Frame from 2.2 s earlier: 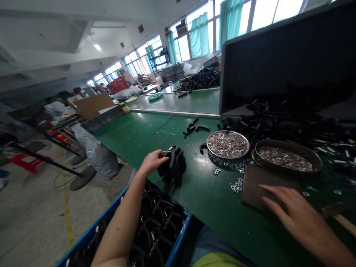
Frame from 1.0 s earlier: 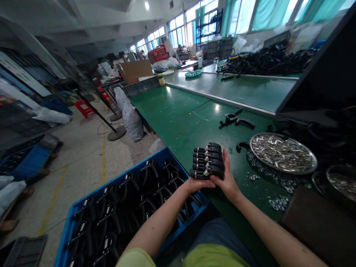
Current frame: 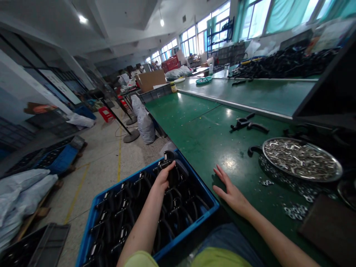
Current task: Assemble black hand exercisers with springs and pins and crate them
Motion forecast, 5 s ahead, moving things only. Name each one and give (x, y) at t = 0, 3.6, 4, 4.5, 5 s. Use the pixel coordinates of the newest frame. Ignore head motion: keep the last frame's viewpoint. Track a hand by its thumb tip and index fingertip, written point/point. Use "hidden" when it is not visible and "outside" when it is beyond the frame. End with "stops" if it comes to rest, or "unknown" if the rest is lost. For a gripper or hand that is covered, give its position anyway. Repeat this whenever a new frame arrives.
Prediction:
black exerciser handle with slotted head: hidden hidden hidden outside (259, 173)
left hand: (176, 162)/(179, 165) (275, 244)/(267, 242) (337, 246)/(311, 242) outside (266, 180)/(269, 178)
right hand: (214, 185)/(218, 164) outside outside outside outside

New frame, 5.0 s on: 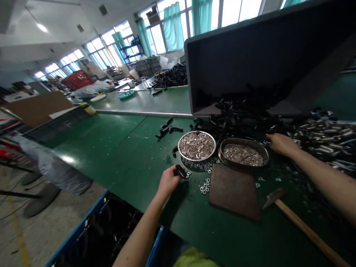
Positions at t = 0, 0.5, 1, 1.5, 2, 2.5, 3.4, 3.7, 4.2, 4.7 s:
black exerciser handle with slotted head: (179, 172) (189, 181) (209, 216) (207, 213) (206, 209) (217, 221) (226, 213) (230, 219) (232, 211) (217, 210)
silver coil spring: hidden (263, 170) (242, 221) (236, 213) (235, 209) (238, 205) (239, 204) (238, 197) (238, 204) (212, 185)
left hand: (184, 175)/(186, 172) (186, 181)/(192, 173) (228, 215)/(222, 204) (227, 218)/(221, 210) (225, 212)/(218, 202) (233, 213)/(227, 211) (242, 220)/(238, 219) (230, 193)/(242, 214) (242, 210)/(239, 217) (214, 186)/(220, 198)
right hand: (266, 140)/(268, 141) (262, 166)/(265, 166) (235, 225)/(235, 216) (234, 215)/(231, 209) (231, 213)/(230, 206) (234, 208)/(231, 200) (288, 176)/(288, 179) (251, 191)/(250, 194) (251, 202)/(249, 205) (313, 195)/(307, 188)

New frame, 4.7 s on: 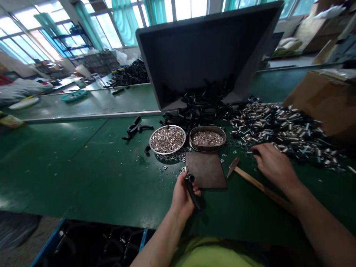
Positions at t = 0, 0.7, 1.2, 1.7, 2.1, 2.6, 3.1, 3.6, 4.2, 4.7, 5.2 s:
black exerciser handle with slotted head: (191, 191) (188, 186) (191, 186) (190, 183) (184, 174) (196, 177) (196, 177) (196, 178) (197, 178) (188, 179) (191, 180)
silver coil spring: (185, 170) (183, 170) (183, 171) (184, 168) (185, 160) (200, 166) (200, 168) (200, 167) (200, 166) (189, 161) (195, 160)
adjusting screw with black knob: hidden (198, 180) (199, 180) (198, 179) (192, 173) (200, 181) hidden hidden (200, 181) (182, 165) (190, 172)
left hand: (187, 171)/(192, 179) (188, 176)/(190, 178) (188, 174)/(191, 174) (188, 173)/(189, 174) (197, 176)/(182, 169) (203, 186)/(195, 169) (203, 186)/(195, 171) (202, 186)/(194, 173) (204, 186)/(199, 166) (180, 161)/(189, 166) (191, 167)/(195, 165)
right hand: (252, 155)/(249, 152) (199, 182)/(195, 177) (200, 178)/(199, 186) (196, 180)/(198, 181) (187, 162)/(195, 176) (174, 139)/(174, 141) (196, 161)/(193, 163) (196, 173)/(192, 174) (204, 135)/(204, 137) (201, 160)/(201, 161) (201, 166)/(200, 166)

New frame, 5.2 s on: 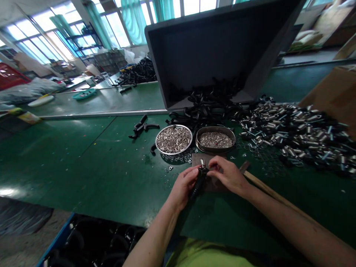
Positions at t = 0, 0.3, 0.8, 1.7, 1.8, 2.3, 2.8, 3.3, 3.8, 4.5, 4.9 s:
black exerciser handle with slotted head: (198, 183) (206, 182) (204, 179) (203, 178) (202, 177) (220, 185) (221, 188) (218, 202) (223, 208) (217, 208) (219, 213)
black exerciser handle with hooked end: (153, 148) (153, 148) (153, 148) (153, 148) (153, 148) (155, 147) (149, 147) (189, 190) (202, 194) (201, 192) (204, 195)
silver coil spring: (203, 162) (210, 168) (211, 170) (210, 169) (209, 167) (225, 165) (225, 166) (214, 174) (213, 180) (213, 178) (214, 184)
adjusting screw with black knob: (197, 174) (202, 178) (209, 185) (209, 182) (210, 180) (216, 183) (224, 186) (234, 190) (233, 199) hidden hidden
hammer with wooden handle: (271, 192) (271, 192) (272, 188) (265, 183) (268, 184) stops
left hand: (199, 170)/(202, 167) (213, 189)/(207, 169) (213, 191)/(203, 175) (213, 187)/(202, 173) (215, 185)/(202, 172) (155, 148)/(161, 144) (146, 152)/(148, 149) (203, 194)/(190, 171) (225, 204)/(205, 178) (217, 202)/(202, 168) (220, 206)/(209, 174)
right hand: (209, 168)/(208, 169) (210, 170)/(210, 170) (261, 185)/(262, 184) (256, 183)/(250, 171) (254, 184)/(250, 171) (221, 178)/(216, 173) (224, 179)/(218, 173) (218, 182)/(214, 183) (215, 189)/(213, 193) (206, 182)/(209, 188) (210, 186)/(209, 187)

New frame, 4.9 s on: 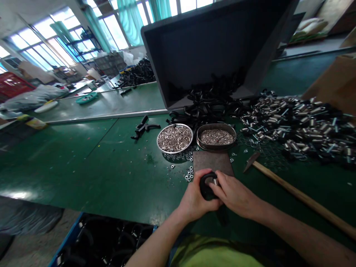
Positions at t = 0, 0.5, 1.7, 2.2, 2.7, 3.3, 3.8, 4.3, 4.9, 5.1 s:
black exerciser handle with slotted head: (221, 209) (217, 186) (217, 186) (217, 186) (217, 186) (216, 186) (216, 188) (201, 179) stops
black exerciser handle with hooked end: (206, 191) (201, 182) (201, 182) (201, 182) (201, 180) (201, 178) (204, 174) (217, 179) stops
silver coil spring: (215, 181) (209, 165) (209, 165) (209, 165) (208, 166) (207, 166) (210, 166) stops
adjusting screw with black knob: hidden (222, 173) (222, 173) (222, 173) (222, 173) (222, 174) (223, 175) (197, 167) stops
hammer with wooden handle: (285, 185) (285, 185) (285, 185) (272, 178) (248, 168) (245, 188) (256, 191) (249, 160) stops
left hand: (221, 202)/(210, 171) (182, 147)/(181, 144) (202, 173)/(202, 172) (205, 171)/(205, 167) (207, 171)/(210, 170) (206, 183)/(202, 172) (202, 182)/(205, 171) (223, 194)/(216, 177) (206, 136)/(205, 136) (206, 135)/(205, 135)
right hand: (212, 182)/(211, 184) (194, 145)/(195, 148) (208, 158)/(204, 157) (252, 172)/(255, 167) (240, 163)/(230, 155) (237, 181)/(225, 172) (245, 183)/(234, 171) (236, 144)/(233, 146) (216, 134)/(216, 135) (217, 137)/(217, 138)

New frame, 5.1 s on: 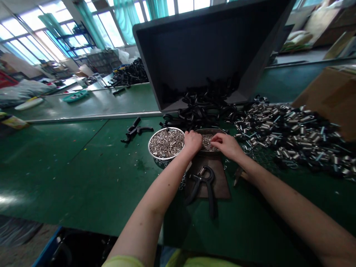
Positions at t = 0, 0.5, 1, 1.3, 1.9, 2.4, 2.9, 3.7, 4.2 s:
hammer with wooden handle: (244, 176) (244, 176) (244, 176) (244, 176) (244, 176) (268, 196) (234, 190) (235, 199) (246, 203)
left hand: (199, 140)/(199, 140) (200, 142)/(200, 143) (196, 141)/(199, 140) (200, 144)/(201, 143) (198, 153)/(200, 153) (204, 180)/(203, 180) (203, 180)/(203, 179) (204, 179)/(203, 175) (205, 183)/(205, 183)
right hand: (211, 144)/(210, 144) (207, 166)/(207, 167) (205, 167)/(205, 168) (205, 168)/(205, 167) (252, 178)/(250, 174) (257, 185)/(257, 181) (228, 173)/(217, 163) (234, 177)/(223, 166) (240, 182)/(230, 169)

